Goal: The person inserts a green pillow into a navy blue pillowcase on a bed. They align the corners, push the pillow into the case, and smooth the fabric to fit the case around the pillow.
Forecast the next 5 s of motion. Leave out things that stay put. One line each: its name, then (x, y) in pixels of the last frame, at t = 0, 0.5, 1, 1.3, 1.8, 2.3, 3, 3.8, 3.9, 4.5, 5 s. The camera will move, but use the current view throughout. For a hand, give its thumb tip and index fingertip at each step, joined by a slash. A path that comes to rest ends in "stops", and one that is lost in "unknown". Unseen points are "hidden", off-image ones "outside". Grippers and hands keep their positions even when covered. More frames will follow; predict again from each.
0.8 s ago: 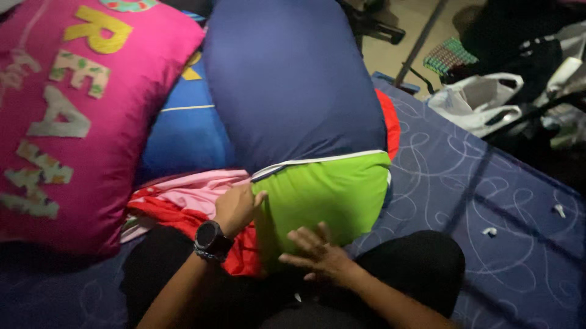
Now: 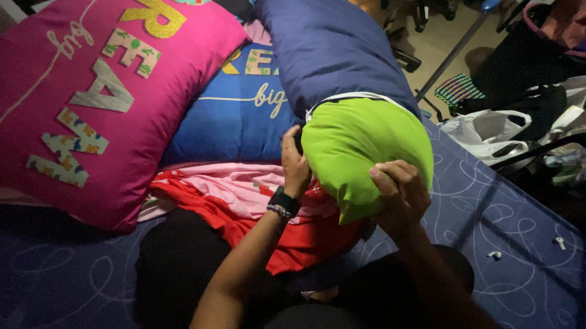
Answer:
green pillow: (366, 155) (358, 172) (348, 174) (347, 173) (357, 173) (359, 168) (361, 165) (354, 173) (348, 177) (340, 187) (338, 189)
navy blue pillowcase: (334, 55) (338, 61) (329, 69) (329, 67) (331, 68) (331, 72) (331, 77) (331, 81) (328, 85) (318, 90) (325, 97)
left hand: (310, 140)/(297, 123) (311, 148)/(300, 132) (290, 146)/(300, 128) (304, 140)/(300, 133) (318, 143)/(309, 138) (304, 171)/(294, 160) (293, 180)/(301, 169) (306, 197)/(298, 196) (307, 201)/(312, 192) (285, 207)/(276, 211) (290, 231)/(285, 221)
right hand: (366, 182)/(372, 170) (318, 203)/(324, 165) (321, 201)/(320, 173) (316, 195)/(312, 171) (344, 152)/(348, 134) (354, 137)/(354, 120) (346, 152)/(364, 122) (323, 178)/(329, 158) (322, 193)/(312, 169) (283, 193)/(284, 194) (344, 231)/(347, 220)

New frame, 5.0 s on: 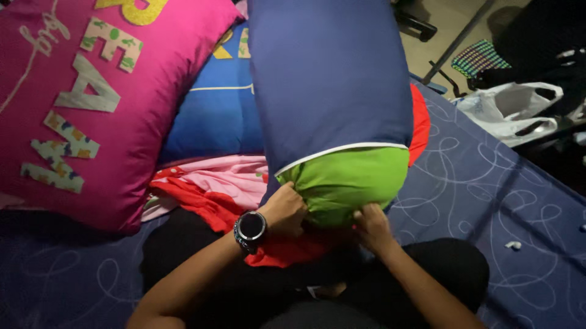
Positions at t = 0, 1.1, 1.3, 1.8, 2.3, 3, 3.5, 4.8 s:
green pillow: (346, 183) (338, 178) (333, 169) (329, 170) (350, 173) (273, 196) (280, 190) (277, 190)
navy blue pillowcase: (330, 82) (330, 82) (328, 77) (325, 75) (328, 83) (319, 94) (324, 101) (324, 107)
left hand: (296, 229)/(291, 219) (329, 212)/(323, 205) (316, 197)/(298, 197) (298, 214)/(296, 203) (345, 168)/(352, 143) (359, 197)/(362, 192) (346, 183)/(344, 184) (339, 196)/(335, 193)
right hand: (353, 225)/(356, 214) (368, 218)/(377, 210) (365, 202)/(386, 203) (364, 208)/(379, 197) (342, 216)/(346, 199) (318, 194)/(326, 169) (350, 183)/(354, 173) (343, 190)/(349, 188)

